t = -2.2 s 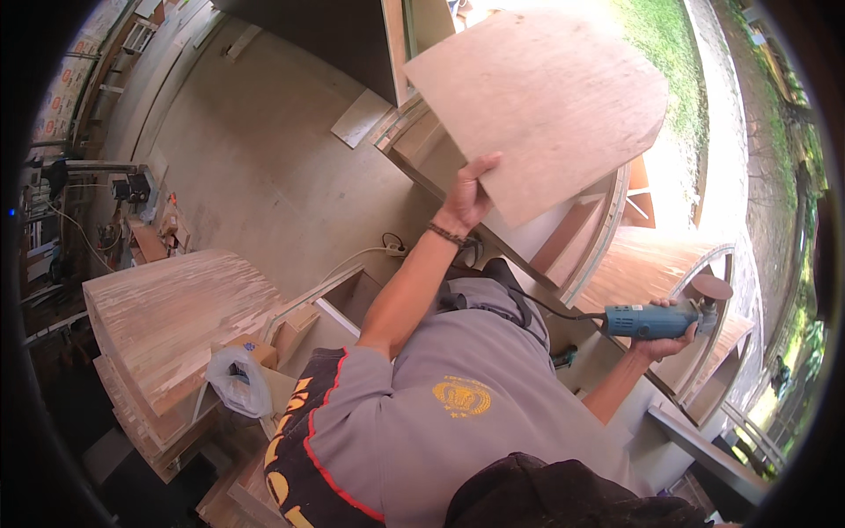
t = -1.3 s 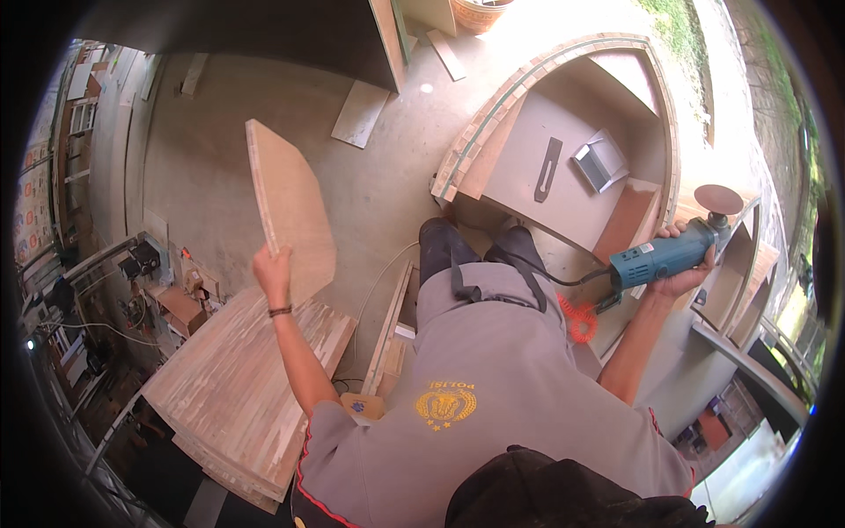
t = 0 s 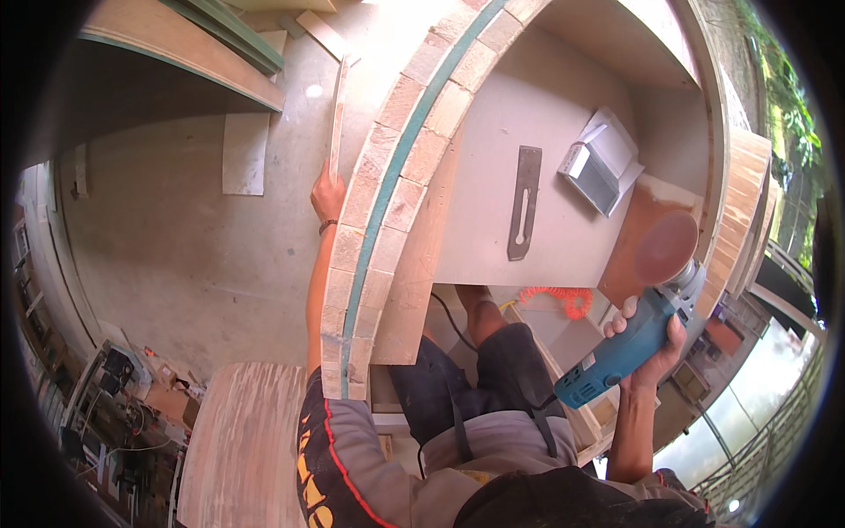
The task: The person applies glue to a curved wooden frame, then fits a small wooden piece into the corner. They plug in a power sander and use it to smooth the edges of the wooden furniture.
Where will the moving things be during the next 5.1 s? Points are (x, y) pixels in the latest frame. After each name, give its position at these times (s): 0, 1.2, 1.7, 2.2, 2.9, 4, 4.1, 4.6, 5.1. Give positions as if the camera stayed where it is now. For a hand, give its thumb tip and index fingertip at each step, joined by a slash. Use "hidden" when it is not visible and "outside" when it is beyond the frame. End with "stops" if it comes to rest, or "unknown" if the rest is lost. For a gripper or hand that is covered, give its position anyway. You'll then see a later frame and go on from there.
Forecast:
arched plywood panel: (338, 125) hidden hidden hidden hidden (359, 110) stops
teal and silver power sander: (639, 327) (648, 286) (650, 301) (627, 281) (501, 323) (522, 245) (529, 234) (577, 191) (592, 177)
left hand: (338, 174)/(327, 159) (340, 327)/(349, 326) (603, 391)/(599, 346) (640, 386)/(635, 339) (623, 367)/(603, 322) (637, 331)/(618, 286) (641, 329)/(622, 281) (671, 321)/(652, 277) (676, 315)/(656, 290)
right hand: (676, 315)/(647, 287) (650, 289)/(648, 254) (666, 275)/(644, 253) (596, 312)/(643, 256) (527, 377)/(544, 312) (544, 313)/(577, 229) (547, 301)/(586, 217) (569, 250)/(626, 176) (579, 232)/(639, 165)

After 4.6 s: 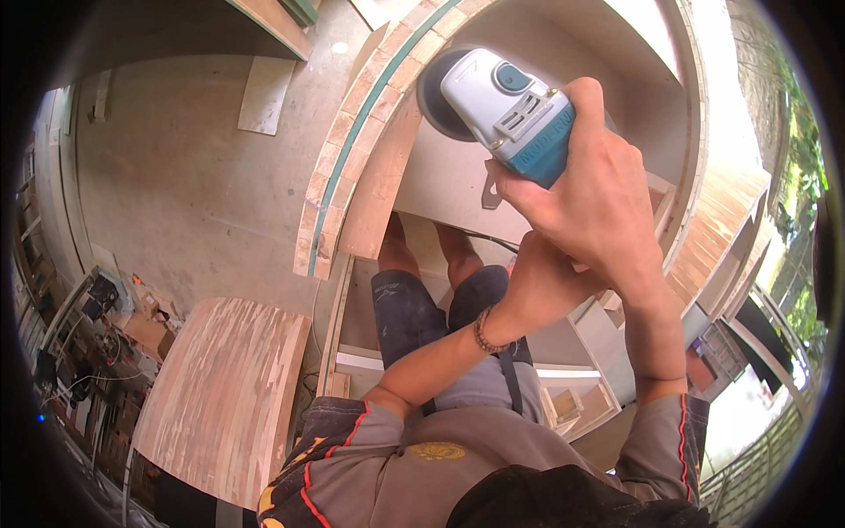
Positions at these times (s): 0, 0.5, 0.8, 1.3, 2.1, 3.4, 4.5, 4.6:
teal and silver power sander: (526, 128) (539, 117) (525, 121) (518, 128) (466, 212) (512, 150) (444, 266) (443, 264)
left hand: (619, 269)/(603, 227) (623, 261)/(606, 239) (619, 259)/(601, 224) (617, 258)/(597, 213) (589, 294)/(561, 240) (614, 270)/(590, 227) (571, 328)/(550, 278) (571, 327)/(550, 277)
right hand: (508, 166)/(560, 111) (518, 152)/(574, 105) (506, 162)/(558, 107) (509, 165)/(559, 107) (479, 251)/(505, 177) (496, 196)/(538, 130) (458, 309)/(448, 237) (458, 309)/(447, 236)

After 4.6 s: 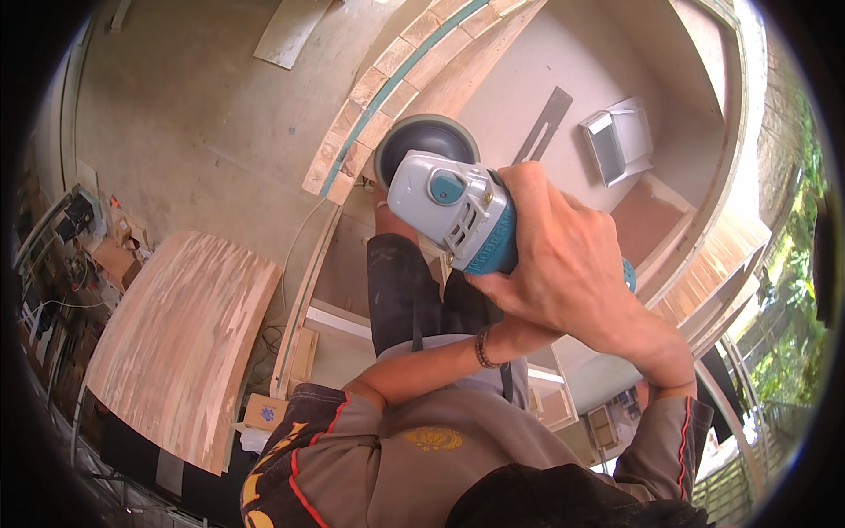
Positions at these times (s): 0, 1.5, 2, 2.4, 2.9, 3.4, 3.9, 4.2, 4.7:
teal and silver power sander: (473, 222) (657, 176) (675, 216) (682, 221) (673, 180) (666, 168) (602, 136) (604, 118) (598, 113)
left hand: (582, 320)/(571, 264) (523, 231)/(518, 197) (502, 151)/(501, 74) (498, 143)/(501, 76) (496, 154)/(491, 91) (507, 175)/(501, 134) (652, 261)/(627, 207) (672, 242)/(643, 175) (667, 229)/(643, 174)
right hand: (489, 272)/(507, 185) (626, 182)/(679, 175) (651, 211)/(687, 214) (661, 213)/(689, 217) (644, 182)/(690, 176) (636, 171)/(686, 162) (577, 168)/(640, 128) (579, 153)/(639, 115) (576, 149)/(633, 110)

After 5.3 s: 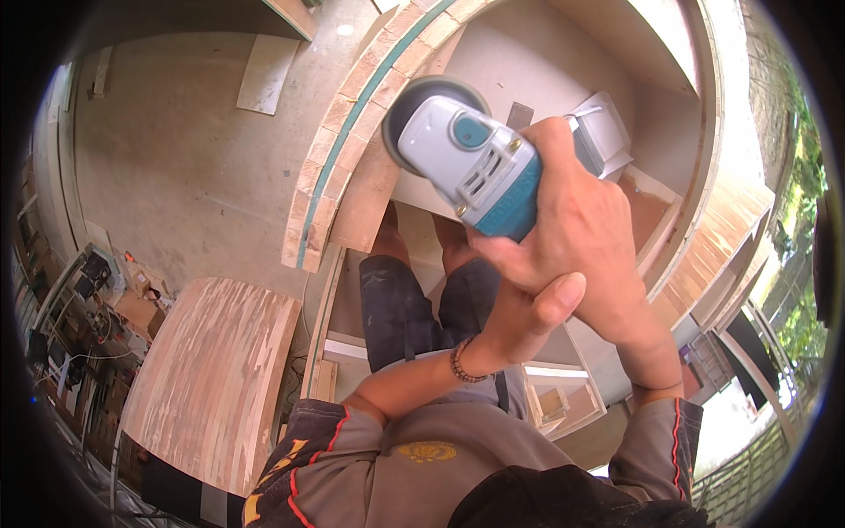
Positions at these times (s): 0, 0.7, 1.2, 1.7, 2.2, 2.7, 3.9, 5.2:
teal and silver power sander: (486, 178) (497, 167) (484, 244) (655, 217) (675, 216) (689, 196) (768, 194) (682, 53)
black power cord: (535, 281) (535, 281) (535, 281) (535, 281) (535, 281) (535, 281) (466, 288) (510, 195)
left hand: (575, 278)/(568, 209) (577, 277)/(575, 207) (542, 349)/(539, 298) (527, 74)/(536, 40) (566, 22)/outside (569, 22)/outside (349, 277)/(342, 280) (314, 218)/(282, 179)
right hand: (486, 227)/(529, 154) (486, 216)/(538, 146) (488, 287)/(532, 219) (631, 222)/(671, 216) (655, 211)/(685, 214) (668, 189)/(695, 195) (781, 170)/(772, 170) (664, 63)/(698, 49)

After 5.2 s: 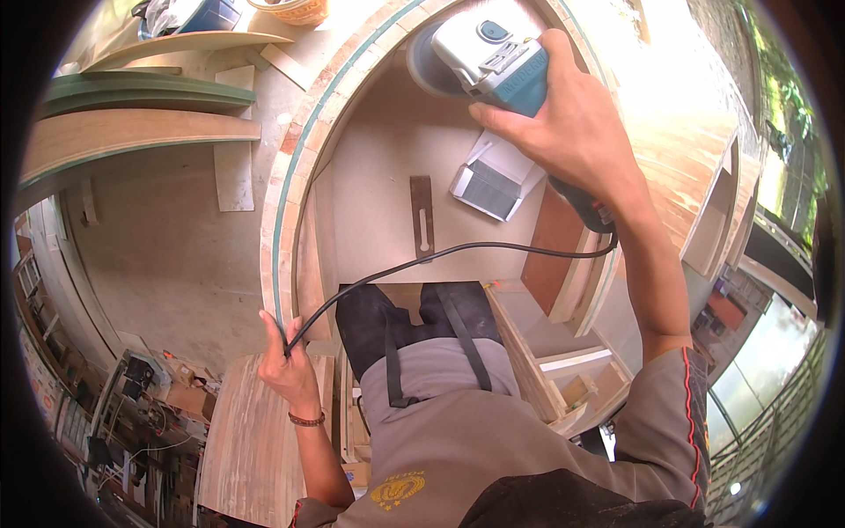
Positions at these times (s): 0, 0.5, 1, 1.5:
teal and silver power sander: (511, 77) (510, 67) (538, 61) (546, 48)
right hand: (488, 108)/(536, 52) (488, 99)/(535, 50) (514, 83)/(563, 50) (519, 65)/(572, 38)

